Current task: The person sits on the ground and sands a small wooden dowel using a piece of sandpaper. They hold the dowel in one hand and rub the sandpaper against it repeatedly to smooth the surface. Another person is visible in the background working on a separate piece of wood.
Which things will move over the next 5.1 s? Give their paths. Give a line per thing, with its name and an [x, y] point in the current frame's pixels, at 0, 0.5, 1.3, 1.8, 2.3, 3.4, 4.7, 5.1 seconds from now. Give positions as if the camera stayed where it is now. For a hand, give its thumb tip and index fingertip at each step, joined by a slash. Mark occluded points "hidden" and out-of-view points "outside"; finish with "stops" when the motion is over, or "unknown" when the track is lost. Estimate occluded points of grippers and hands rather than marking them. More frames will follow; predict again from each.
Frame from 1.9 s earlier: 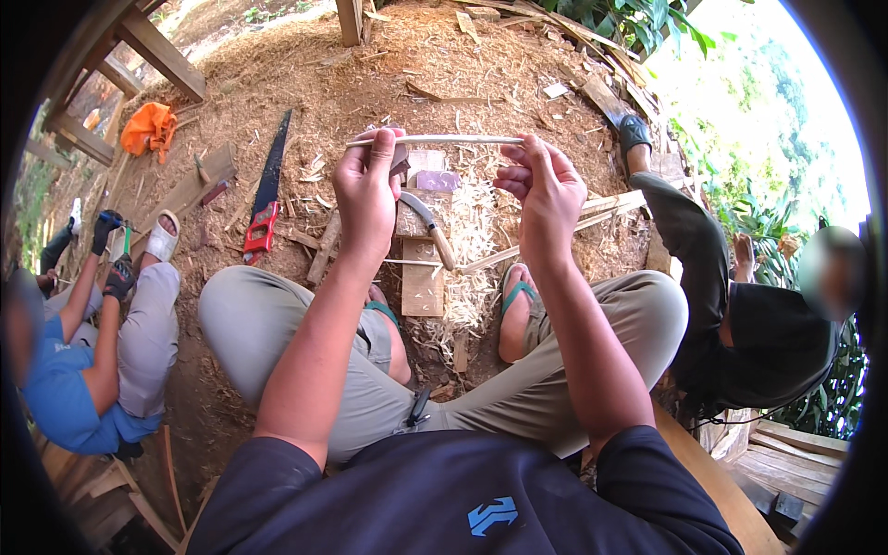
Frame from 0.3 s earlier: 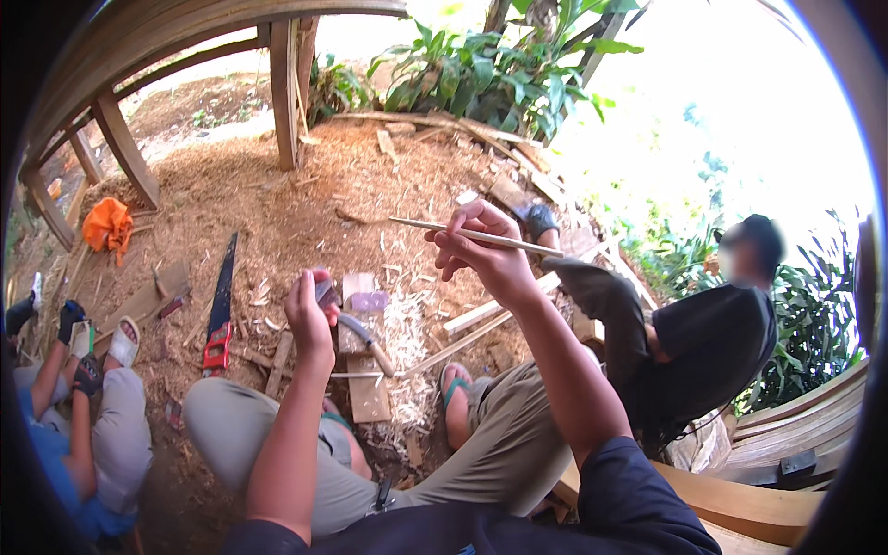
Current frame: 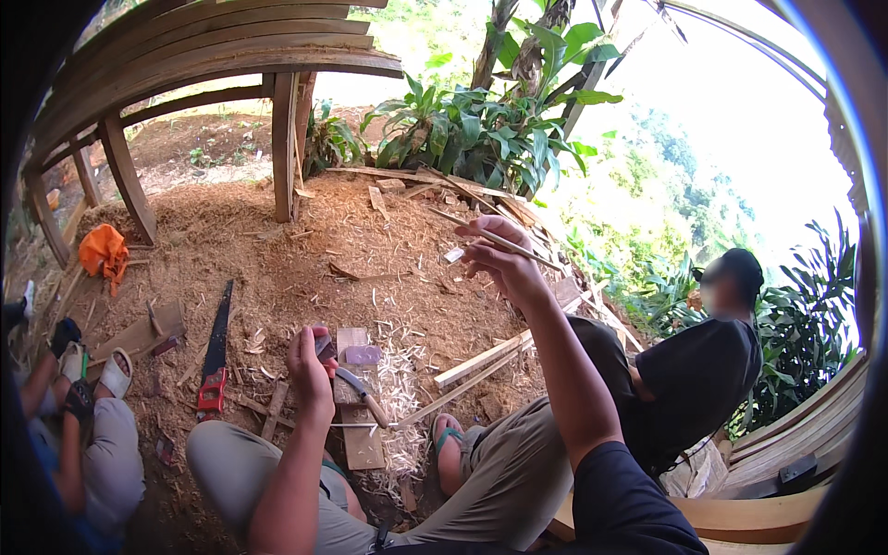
thin wooden dowel: [499, 241] [484, 255] [466, 261] [418, 292] [387, 322] [343, 318] [354, 323] [360, 315]
folded piece of sandpaper: [323, 347] [335, 355] [346, 356] [354, 353] [347, 349] [312, 346] [318, 344] [337, 346]
left hand: [303, 329]/[322, 334] [317, 333]/[335, 340] [334, 335]/[348, 342] [345, 334]/[358, 339] [336, 338]/[352, 335] [297, 326]/[311, 333] [306, 320]/[316, 331] [334, 324]/[340, 324]
right hand: [473, 248]/[471, 226] [468, 269]/[457, 236] [467, 253]/[457, 253] [419, 285]/[419, 289] [386, 316]/[385, 319] [408, 295]/[391, 303] [408, 295]/[394, 303] [413, 291]/[405, 283]

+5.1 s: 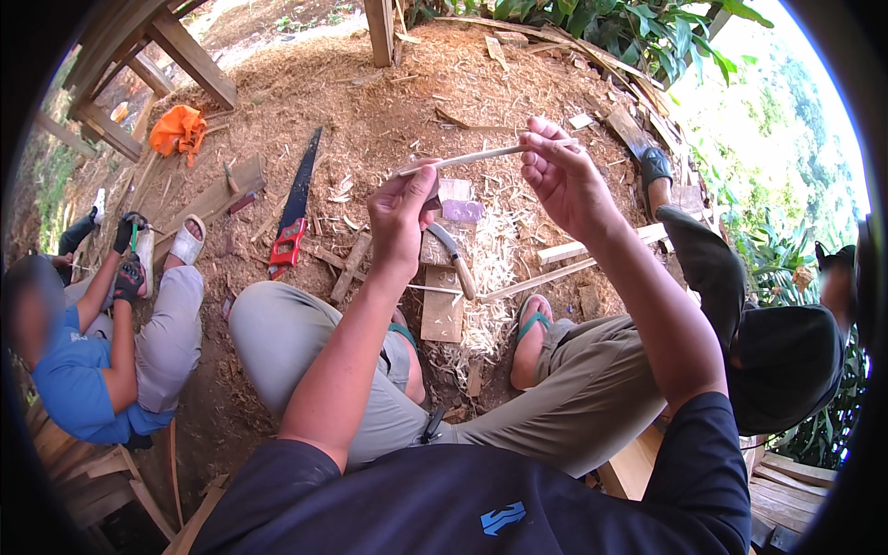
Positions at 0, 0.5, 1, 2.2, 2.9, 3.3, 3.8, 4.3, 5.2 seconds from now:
thin wooden dowel: [465, 158] [498, 169] [492, 169] [521, 161] [483, 181] [455, 189] [464, 167] [473, 145] [451, 127]
folded piece of sandpaper: [429, 196] [440, 194] [431, 189] [404, 186] [422, 188] [426, 183] [446, 173] [454, 150] [459, 139]
left hand: [428, 167]/[437, 168] [438, 173]/[448, 171] [424, 172]/[435, 170] [426, 176]/[416, 168] [407, 168]/[414, 158] [394, 167]/[419, 151] [431, 177]/[447, 158] [413, 159]/[457, 153] [443, 143]/[460, 136]
right hand: [540, 137]/[530, 126] [510, 150]/[485, 162] [497, 176]/[488, 165] [524, 140]/[506, 154] [492, 190]/[486, 186] [468, 210]/[478, 201] [492, 193]/[489, 184] [501, 174]/[491, 158] [508, 198]/[492, 201]

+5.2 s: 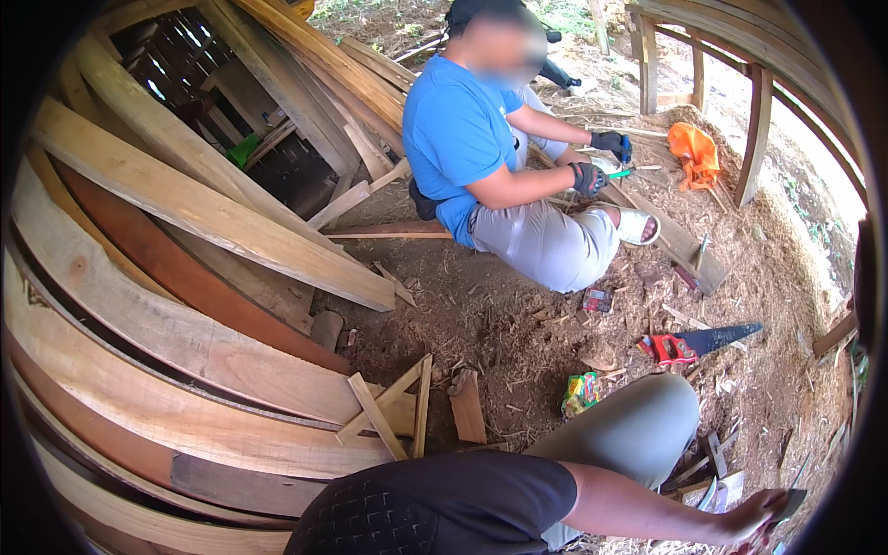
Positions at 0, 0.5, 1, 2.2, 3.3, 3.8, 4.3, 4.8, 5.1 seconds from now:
thin wooden dowel: [794, 488] [795, 475] [801, 484] [788, 497] [786, 503] [772, 502] [771, 511] [778, 517] [770, 511]
folded piece of sandpaper: [788, 504] [791, 496] [789, 513] [790, 509] [791, 492] [772, 503] [778, 503] [793, 478] [763, 515]
left hand: [787, 495]/[789, 502] [784, 496]/[791, 500] [777, 517]/[781, 521] [793, 499]/[781, 519] [797, 478]/[783, 510] [779, 491]/[765, 516] [783, 501]/[774, 513] [793, 472]/[783, 495] [773, 503]/[762, 516]
right hand: [745, 554]/[741, 542] [748, 549]/[760, 537] [738, 552]/[750, 541] [747, 547]/[744, 543] [746, 546]/[743, 543] [737, 534]/[735, 533] [741, 541]/[730, 538] [749, 546]/[749, 545] [736, 542]/[729, 540]

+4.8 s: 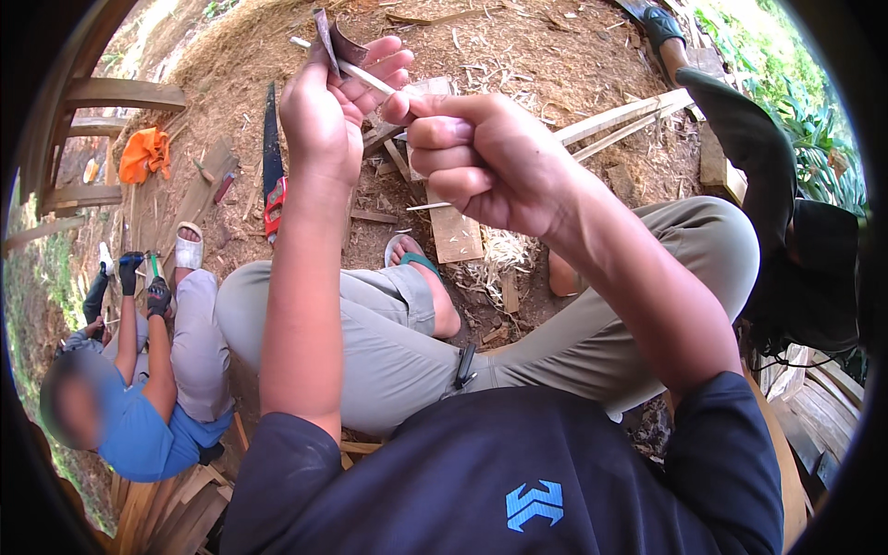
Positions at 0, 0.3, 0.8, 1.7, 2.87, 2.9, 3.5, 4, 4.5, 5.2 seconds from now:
thin wooden dowel: [351, 69] [379, 70] [350, 133] [354, 109] [367, 104] [365, 107] [383, 124] hidden hidden hidden
folded piece of sandpaper: [334, 43] [404, 71] [344, 111] [383, 99] [387, 86] [385, 90] [395, 100] [402, 108] hidden hidden
left hand: [321, 50]/[370, 46] [377, 64]/[413, 67] [322, 109]/[358, 105] [355, 107]/[396, 100] [355, 94]/[399, 96] [355, 93]/[399, 98] [347, 81]/[392, 82] [347, 100]/[384, 93] [346, 87]/[390, 106] [350, 91]/[382, 90]
right hand: [419, 102]/[406, 113] [428, 122]/[431, 131] [403, 171]/[392, 192] [413, 153]/[415, 161] [403, 129]/[399, 152] [405, 128]/[400, 152] [401, 129]/[397, 149] [412, 151]/[417, 156] [417, 134]/[405, 149] [408, 137]/[404, 157]

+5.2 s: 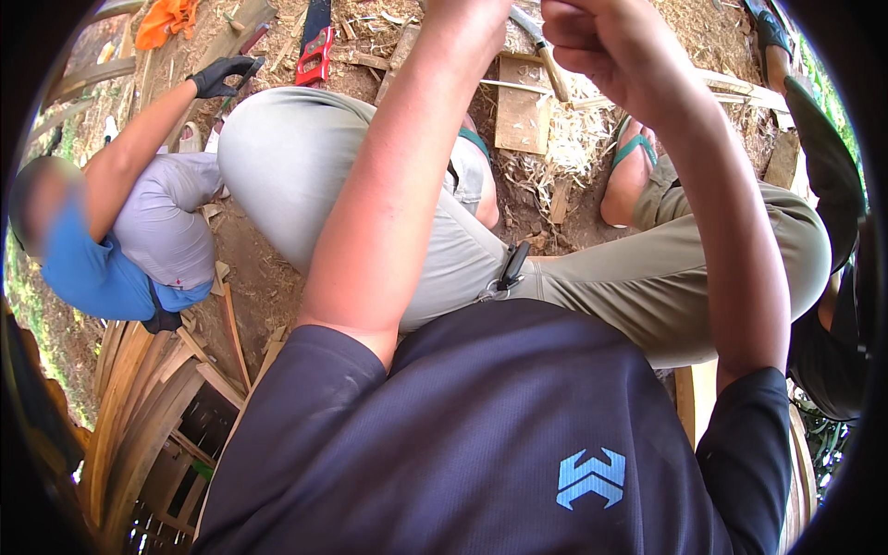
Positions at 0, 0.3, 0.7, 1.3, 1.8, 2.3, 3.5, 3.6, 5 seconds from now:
right hand: outside outside outside [541, 2]/[548, 9] outside outside/[520, 10] [554, 8]/outside [555, 13]/outside outside

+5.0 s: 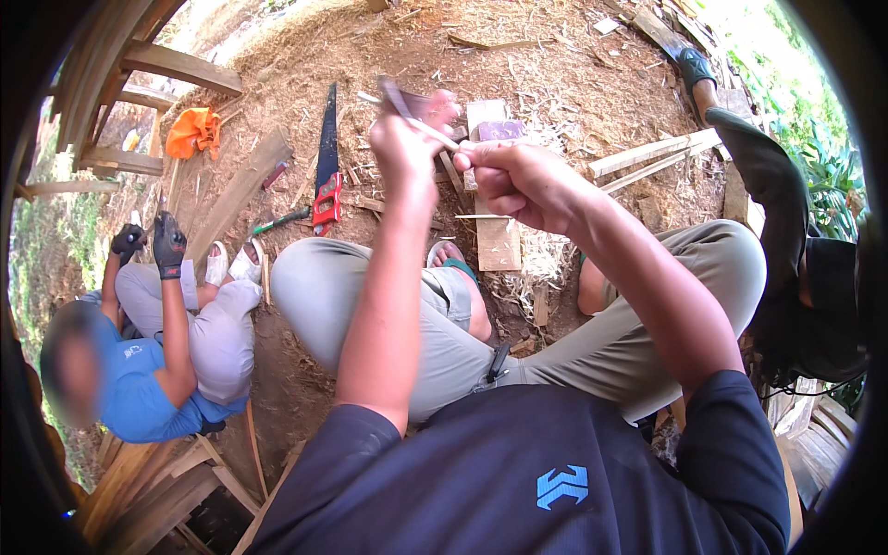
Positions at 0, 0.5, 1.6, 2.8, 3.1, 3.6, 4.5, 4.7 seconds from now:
thin wooden dowel: [415, 123] [426, 117] [414, 114] [412, 127] [418, 127] [417, 115] [431, 112] [410, 129]
folded piece of sandpaper: [398, 100] [439, 109] [408, 98] [391, 103] [388, 102] [448, 111] [451, 107] [385, 103]
left hand: [383, 93]/[411, 94] [411, 101]/[438, 102] [409, 91]/[440, 98] [388, 99]/[415, 98] [383, 105]/[407, 97] [421, 107]/[444, 109] [412, 95]/[441, 98] [390, 98]/[417, 98]
right hand: [469, 153]/[463, 168] [463, 149]/[462, 171] [464, 140]/[460, 162] [489, 169]/[474, 150] [490, 161]/[482, 145] [479, 154]/[475, 152] [480, 154]/[481, 167] [481, 164]/[476, 161]

